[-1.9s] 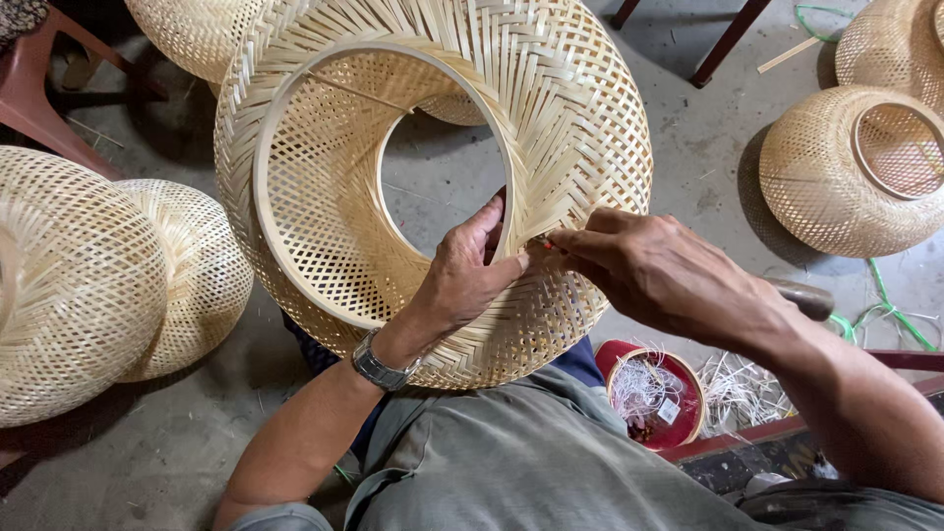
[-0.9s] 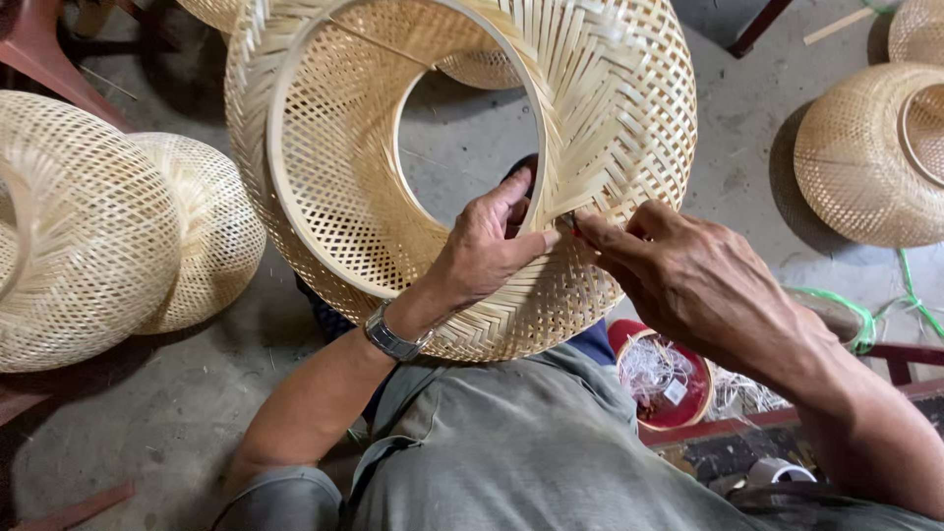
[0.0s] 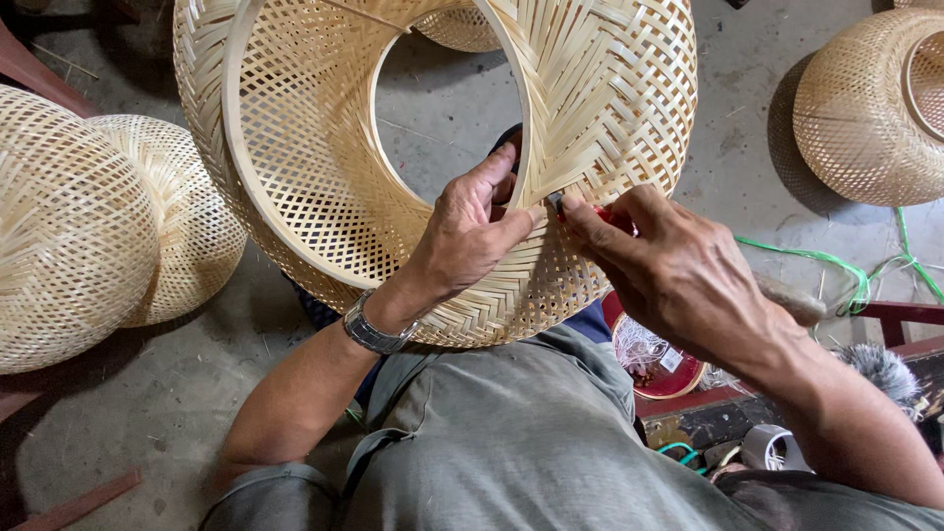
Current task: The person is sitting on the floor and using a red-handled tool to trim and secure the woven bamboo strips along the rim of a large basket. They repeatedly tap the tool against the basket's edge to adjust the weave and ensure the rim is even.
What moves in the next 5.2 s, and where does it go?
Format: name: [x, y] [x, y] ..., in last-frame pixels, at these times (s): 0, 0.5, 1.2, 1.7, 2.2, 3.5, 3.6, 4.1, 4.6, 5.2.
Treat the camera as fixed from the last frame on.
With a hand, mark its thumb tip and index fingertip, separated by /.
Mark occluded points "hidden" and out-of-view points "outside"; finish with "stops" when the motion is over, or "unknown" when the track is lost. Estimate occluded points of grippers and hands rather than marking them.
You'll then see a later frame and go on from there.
large woven bamboo basket: [435, 111] [433, 112] [428, 109] [427, 110] [425, 110] [427, 115] [429, 115] [417, 116] stops
knife with red-wrapped handle: [671, 254] [678, 254] [675, 271] [680, 262] [694, 254] [697, 223] [657, 251] [651, 260] [649, 259] [658, 263]
left hand: [534, 211]/[545, 144] [530, 206]/[536, 147] [529, 206]/[530, 133] [533, 210]/[538, 157] [532, 208]/[537, 155] [544, 206]/[544, 174] [547, 218]/[544, 174] [537, 220]/[538, 188] [535, 228]/[545, 185] [534, 230]/[540, 165]
right hand: [593, 250]/[559, 202] [606, 268]/[560, 207] [605, 282]/[570, 200] [597, 261]/[580, 209] [611, 249]/[587, 194] [639, 226]/[648, 158] [602, 266]/[607, 198] [560, 287]/[552, 210] [555, 281]/[554, 226] [556, 291]/[556, 206]

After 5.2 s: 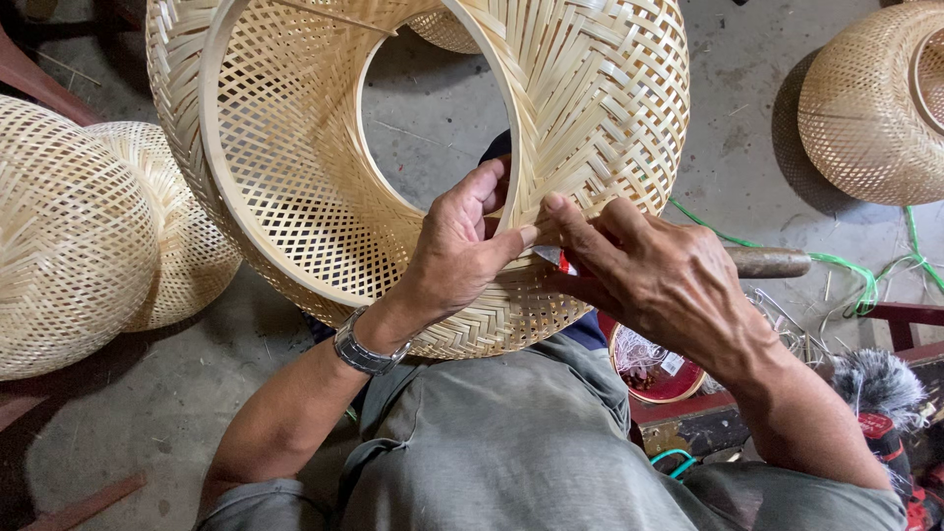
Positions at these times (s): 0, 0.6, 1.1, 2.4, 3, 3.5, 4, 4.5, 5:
large woven bamboo basket: [419, 118] [425, 118] [448, 122] [386, 129] [395, 139] [373, 125] [348, 128] stops
knife with red-wrapped handle: [661, 261] [708, 231] [705, 248] [685, 181] [641, 264] [698, 152] [677, 151] [674, 155] [706, 191]
left hand: [534, 229]/[540, 162] [545, 220]/[543, 194] [584, 188]/[568, 166] [533, 118]/[509, 105] [519, 108]/[484, 92] [512, 143]/[498, 146] [552, 147]/[526, 107] [552, 146]/[517, 96] [562, 140]/[551, 182]
right hand: [557, 290]/[556, 204] [653, 220]/[720, 141] [633, 247]/[702, 134] [643, 176]/[645, 82] [627, 220]/[602, 221] [622, 179]/[670, 47] [611, 183]/[647, 49] [612, 180]/[646, 44] [626, 192]/[647, 114]

